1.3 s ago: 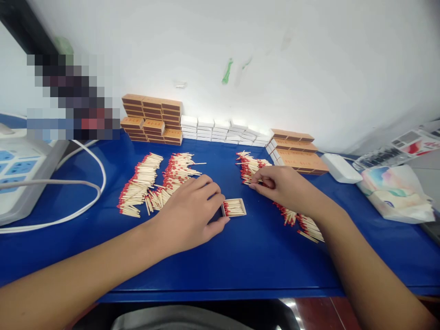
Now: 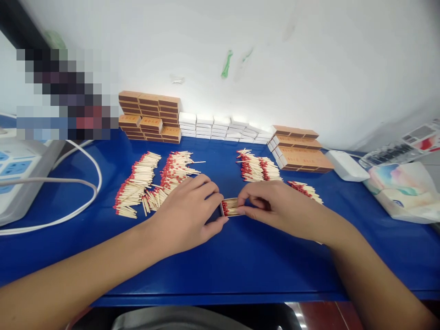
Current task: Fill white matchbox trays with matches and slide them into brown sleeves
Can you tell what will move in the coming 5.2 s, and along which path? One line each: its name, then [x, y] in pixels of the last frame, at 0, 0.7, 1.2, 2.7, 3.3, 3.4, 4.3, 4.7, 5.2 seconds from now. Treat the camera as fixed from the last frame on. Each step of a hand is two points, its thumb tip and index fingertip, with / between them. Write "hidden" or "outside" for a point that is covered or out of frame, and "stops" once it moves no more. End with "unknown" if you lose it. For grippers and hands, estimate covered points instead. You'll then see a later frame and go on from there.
red-tipped match: hidden hidden hidden hidden [250, 183] [250, 183] [248, 185] [230, 200] [231, 200]
right hand: [239, 209]/[244, 213] [238, 210]/[243, 214] [235, 212]/[244, 217] [250, 184]/[254, 188] [254, 183]/[260, 189] [254, 183]/[262, 189] [250, 185]/[255, 191] [238, 199]/[237, 204] [242, 198]/[240, 203]

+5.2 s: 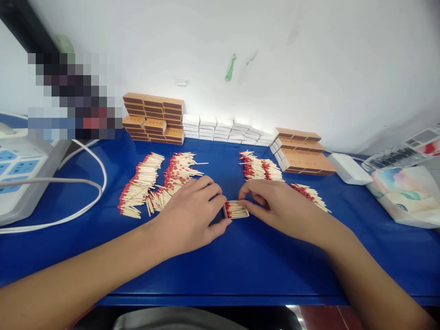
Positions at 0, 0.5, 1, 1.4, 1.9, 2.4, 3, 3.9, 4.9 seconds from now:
red-tipped match: hidden hidden [252, 182] [253, 183] [250, 185] [240, 195] [235, 209] hidden hidden
right hand: [245, 200]/[243, 205] [243, 200]/[242, 205] [259, 182]/[256, 185] [261, 184]/[265, 189] [253, 184]/[255, 186] [244, 196]/[247, 199] [243, 207]/[246, 214] [253, 169]/[258, 178] [139, 117]/[156, 129]

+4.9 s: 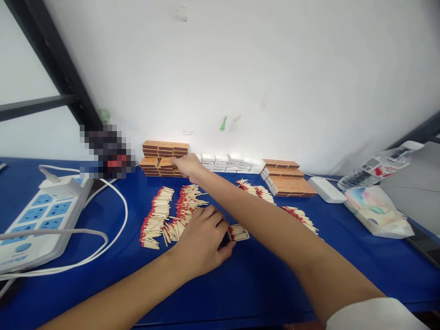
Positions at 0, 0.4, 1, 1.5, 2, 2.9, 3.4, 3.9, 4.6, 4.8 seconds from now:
white matchbox tray with matches: [239, 233] [239, 233] [239, 221] [242, 223] [243, 231] [245, 247] [319, 167] [292, 175] [285, 177] [286, 174]
brown matchbox sleeve: [167, 162] [240, 188] [261, 223] [260, 221] [260, 229] [246, 247] [321, 167] [297, 174] [291, 175] [291, 173]
left hand: [232, 240]/[227, 232] [236, 241]/[231, 224] [236, 230]/[231, 218] [240, 235]/[236, 219] [239, 244]/[244, 224] [256, 280]/[247, 226] [241, 241]/[246, 230] [240, 243]/[244, 235] stops
right hand: [157, 160]/[169, 167] [241, 185]/[254, 195] [266, 221]/[267, 235] [268, 215]/[265, 221] [268, 220]/[268, 228] [252, 237]/[234, 229] [323, 162]/[320, 166] [301, 171]/[301, 173] [285, 171]/[294, 171] [286, 170]/[282, 172]

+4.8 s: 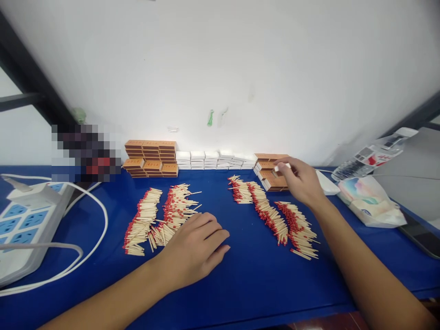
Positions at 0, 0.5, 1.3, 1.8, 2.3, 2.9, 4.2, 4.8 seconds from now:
white matchbox tray with matches: [277, 169] [268, 178] [305, 170] [302, 198] [299, 194] [299, 193] hidden hidden
brown matchbox sleeve: [282, 168] [272, 178] [310, 170] [306, 197] [305, 193] [304, 192] hidden [303, 192]
white matchbox tray: hidden hidden hidden hidden hidden hidden [245, 152] [227, 221]
left hand: [228, 244]/[230, 238] [229, 247]/[231, 241] [229, 247]/[230, 242] [230, 248]/[231, 242] [231, 250]/[232, 245] [234, 253]/[235, 248] [226, 242]/[221, 240] [224, 233]/[219, 211]
right hand: [277, 164]/[274, 167] [266, 174]/[260, 176] [307, 171]/[316, 173] [299, 198]/[313, 200] [295, 193]/[312, 195] [299, 190]/[314, 189] [248, 157]/[248, 160] [244, 189]/[251, 193]

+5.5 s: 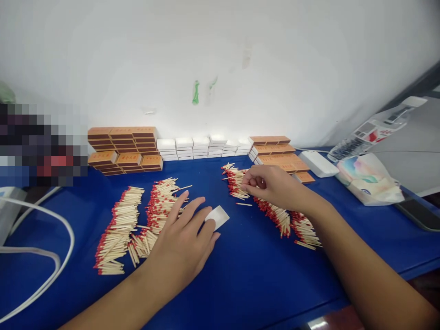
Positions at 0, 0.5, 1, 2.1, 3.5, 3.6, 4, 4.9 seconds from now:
white matchbox tray: [218, 218] [218, 223] [219, 224] [222, 225] stops
red-tipped match: [243, 204] [242, 204] [237, 204] [224, 233] stops
left hand: [216, 228]/[212, 227] [215, 229]/[217, 214] [213, 228]/[209, 220] [218, 228]/[212, 219] [217, 231]/[213, 224] stops
right hand: [243, 187]/[246, 190] [247, 206]/[254, 207] [238, 205]/[246, 208] [231, 206]/[234, 211] [238, 200]/[247, 203] [238, 200]/[246, 203] [238, 201]/[246, 204] [238, 202]/[242, 205]

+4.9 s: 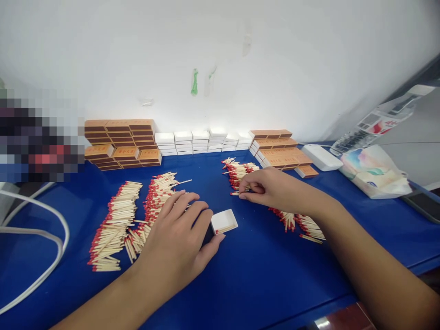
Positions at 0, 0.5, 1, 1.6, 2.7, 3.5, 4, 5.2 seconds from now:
red-tipped match: [236, 193] [228, 204] [223, 223] stops
red-tipped match: hidden hidden hidden [239, 192] [239, 193] [239, 193] [238, 193] [222, 221]
right hand: [240, 196]/[243, 199] [232, 205]/[239, 209] [233, 205]/[235, 210] [245, 191]/[247, 195] [244, 192]/[239, 192] [243, 194]/[239, 194] [243, 194]/[242, 196] [244, 189]/[240, 192]

